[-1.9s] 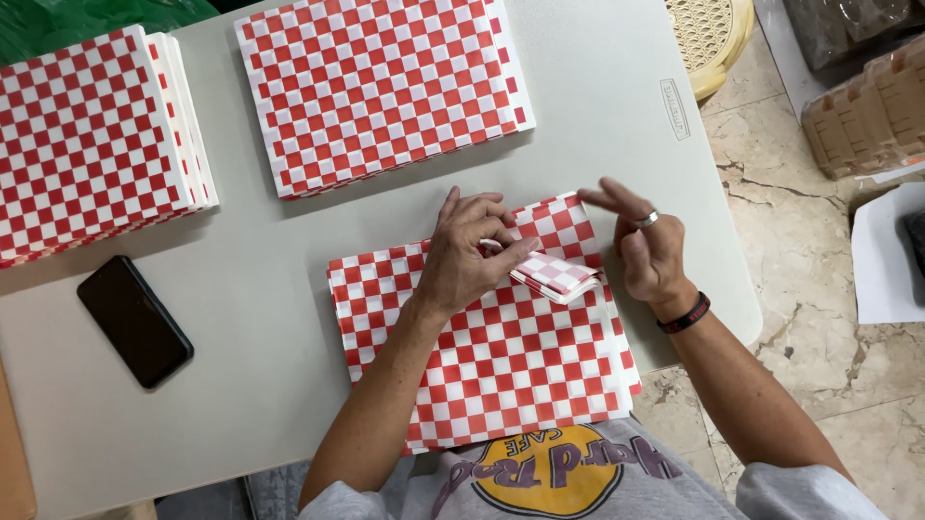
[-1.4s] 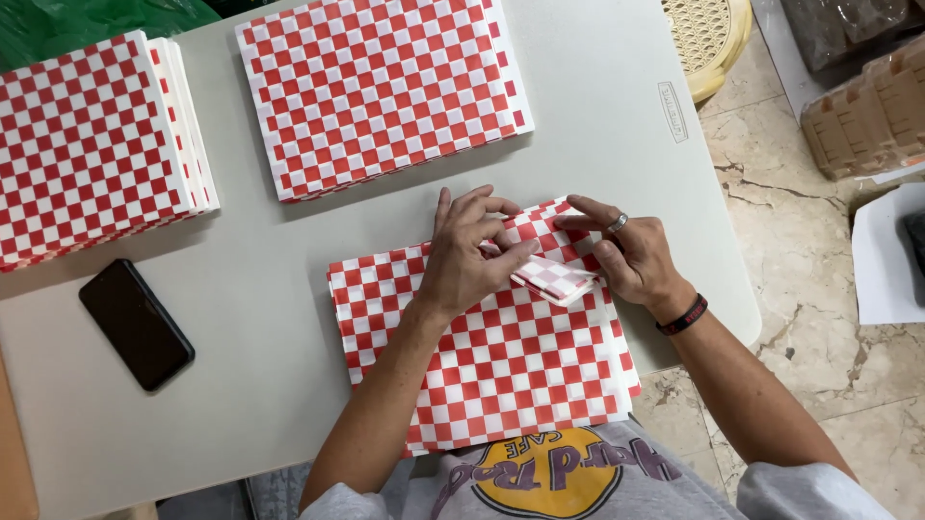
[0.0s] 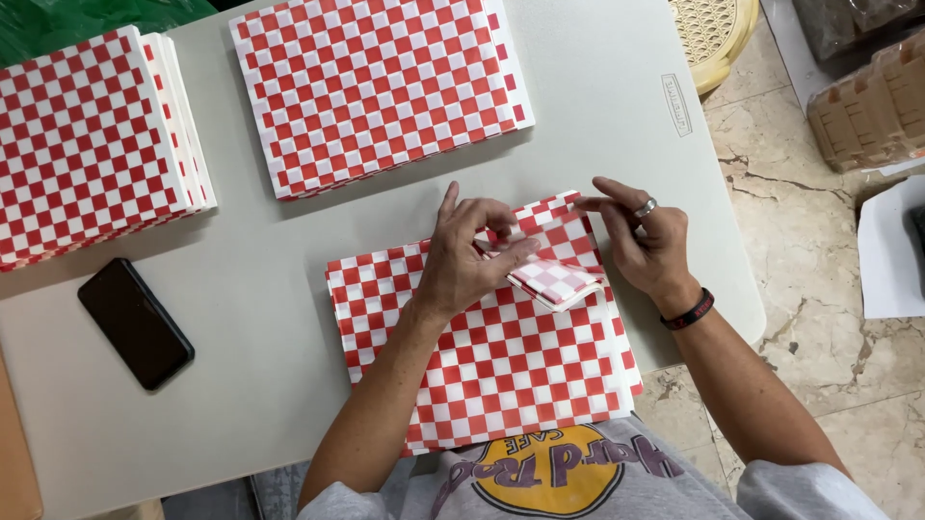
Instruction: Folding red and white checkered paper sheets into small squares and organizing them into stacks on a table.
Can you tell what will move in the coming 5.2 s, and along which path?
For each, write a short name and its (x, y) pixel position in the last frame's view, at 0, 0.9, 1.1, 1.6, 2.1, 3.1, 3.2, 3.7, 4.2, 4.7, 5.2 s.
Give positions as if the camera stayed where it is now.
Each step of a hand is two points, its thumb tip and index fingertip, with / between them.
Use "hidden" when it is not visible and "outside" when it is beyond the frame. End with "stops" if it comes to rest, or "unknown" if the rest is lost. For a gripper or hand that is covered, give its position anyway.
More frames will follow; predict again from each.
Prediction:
left hand: (538, 248)/(514, 228) (536, 238)/(506, 257) (538, 239)/(514, 250) (529, 242)/(521, 231) (536, 247)/(538, 228) (538, 250)/(535, 234) (543, 253)/(533, 237) (542, 270)/(543, 264) (535, 248)/(532, 231) (537, 252)/(532, 246) (542, 252)/(521, 267)
right hand: (606, 207)/(592, 179) (595, 215)/(578, 185) (592, 220)/(573, 191) (572, 225)/(569, 226) (564, 224)/(576, 234) (566, 227)/(572, 235) (566, 231)/(572, 239) (573, 225)/(572, 232) (560, 232)/(569, 235) (588, 222)/(577, 234) (566, 225)/(573, 235)

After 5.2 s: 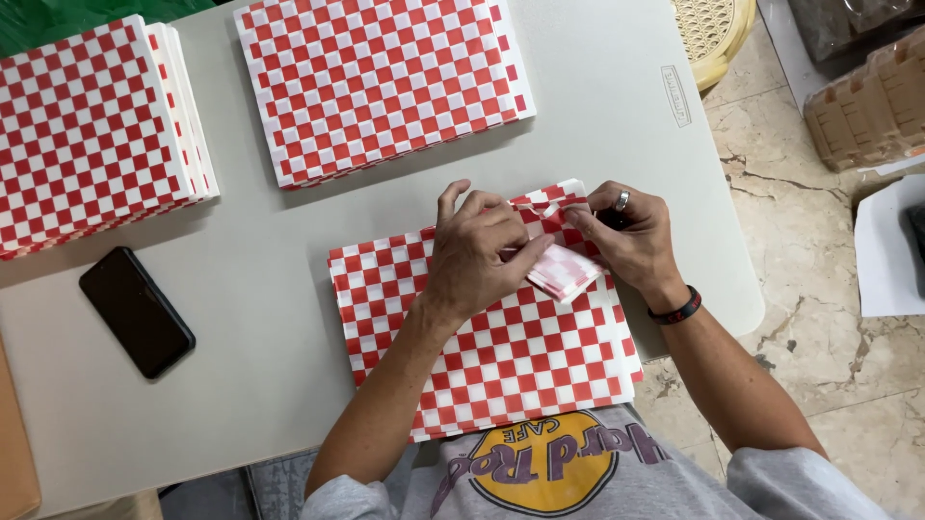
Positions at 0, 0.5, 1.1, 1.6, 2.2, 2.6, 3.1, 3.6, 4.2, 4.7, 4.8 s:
left hand: (544, 236)/(523, 252) (540, 242)/(532, 233) (545, 231)/(539, 224) (535, 239)/(532, 232) (542, 234)/(537, 219) (541, 239)/(536, 230) (542, 226)/(537, 235) (530, 243)/(530, 235) (541, 236)/(537, 218) (539, 249)/(535, 243) (545, 256)/(532, 252)
right hand: (568, 210)/(574, 220) (566, 220)/(575, 227) (567, 214)/(574, 220) (590, 211)/(581, 219) (567, 219)/(573, 225) (564, 225)/(573, 226) (566, 217)/(572, 223) (565, 222)/(578, 228) (564, 217)/(570, 223) (582, 212)/(576, 220) (573, 211)/(574, 219)

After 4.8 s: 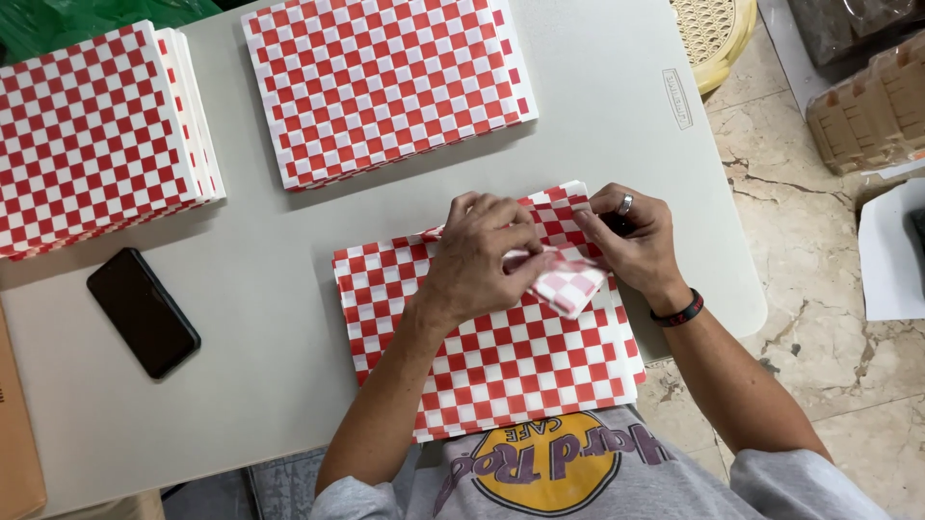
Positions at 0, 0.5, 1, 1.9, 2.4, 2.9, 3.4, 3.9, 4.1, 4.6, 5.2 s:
bundle of red and white checkered paper sheets: (488, 321) (488, 321) (489, 321) (488, 321) (489, 320) (489, 321) (489, 322) (492, 319) (493, 321) (491, 330) (481, 356)
left hand: (549, 256)/(535, 252) (539, 238)/(538, 219) (542, 253)/(543, 246) (540, 244)/(537, 235) (549, 233)/(539, 235) (546, 241)/(541, 224) (543, 244)/(542, 240) (536, 242)/(550, 233) (538, 246)/(554, 234) (528, 222)/(537, 198) (323, 360)/(326, 338)
right hand: (576, 212)/(577, 220) (567, 223)/(575, 228) (578, 215)/(579, 223) (564, 229)/(575, 235) (572, 217)/(579, 227) (570, 226)/(578, 233) (578, 241)/(582, 225) (591, 233)/(578, 228) (611, 227)/(577, 225) (575, 254)/(582, 266) (640, 282)/(636, 274)

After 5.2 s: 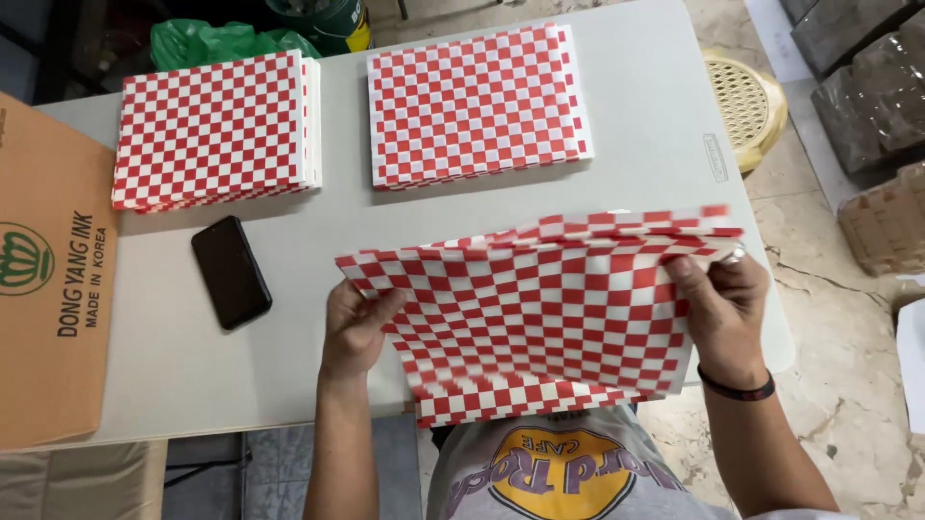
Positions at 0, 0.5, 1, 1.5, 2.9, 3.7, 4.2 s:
bundle of red and white checkered paper sheets: (535, 311) (549, 262) (536, 246) (492, 72) (478, 96) stops
left hand: (401, 294)/(406, 280) (423, 295)/(407, 259) (410, 234)/(392, 191) (386, 97)/(390, 74) (408, 102)/(392, 102) (415, 176)/(393, 140) (412, 186)/(389, 127)
right hand: (679, 263)/(676, 258) (687, 272)/(689, 245) (698, 224)/(685, 198) (594, 45)/(591, 40) (565, 78)/(572, 77) (561, 86)/(575, 78) (559, 83)/(589, 68)

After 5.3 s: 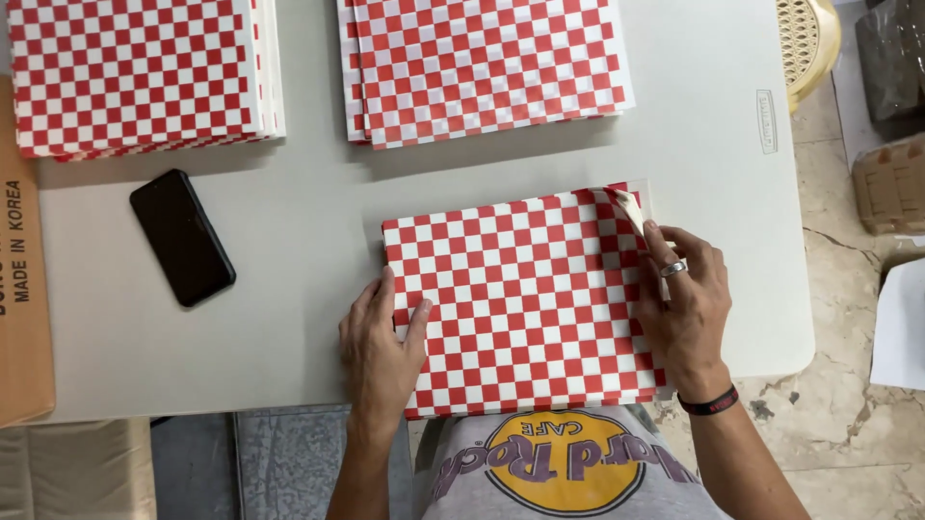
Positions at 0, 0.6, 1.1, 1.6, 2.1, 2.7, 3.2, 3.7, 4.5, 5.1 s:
bundle of red and white checkered paper sheets: (525, 306) (524, 307) (528, 304) (528, 323) (519, 330) (524, 335) (509, 349) (491, 358) (493, 336) (515, 315)
left hand: (427, 305)/(387, 269) (427, 309)/(386, 268) (428, 309)/(388, 268) (391, 293)/(329, 240) (416, 286)/(408, 267) (424, 314)/(441, 282) (423, 357)/(421, 365) (405, 333)/(398, 331) (397, 331)/(400, 314) (362, 347)/(357, 310)
right hand: (652, 261)/(649, 222) (648, 280)/(624, 240) (660, 275)/(639, 222) (674, 271)/(663, 250) (622, 278)/(598, 260) (592, 289)/(597, 285) (621, 321)/(570, 280) (592, 323)/(548, 311) (605, 277)/(582, 267) (686, 323)/(665, 283)

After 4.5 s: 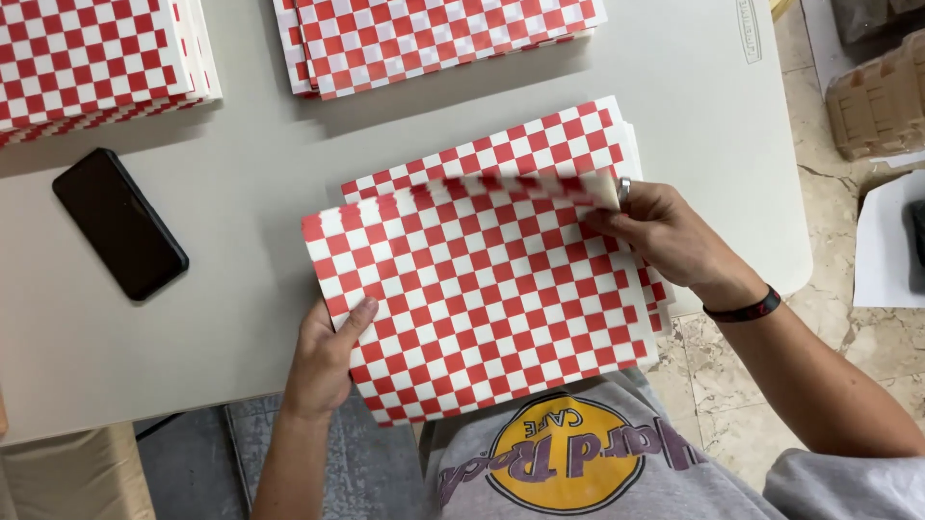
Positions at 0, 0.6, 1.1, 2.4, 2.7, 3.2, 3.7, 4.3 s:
bundle of red and white checkered paper sheets: (480, 292) (500, 258) (463, 226) (519, 291) (476, 314) (528, 306) (539, 320) (525, 317)
left hand: (374, 297)/(377, 280) (334, 315)/(323, 275) (349, 270)/(333, 238) (390, 365)/(412, 302) (392, 310)/(404, 304) (389, 370)/(417, 288) (395, 364)/(441, 326) (376, 363)/(416, 304)
right hand: (593, 213)/(568, 204) (691, 238)/(663, 197) (607, 188)/(582, 140) (620, 276)/(606, 260) (606, 331)/(568, 335) (630, 267)/(606, 239) (603, 239)/(607, 259) (603, 245)/(600, 241)

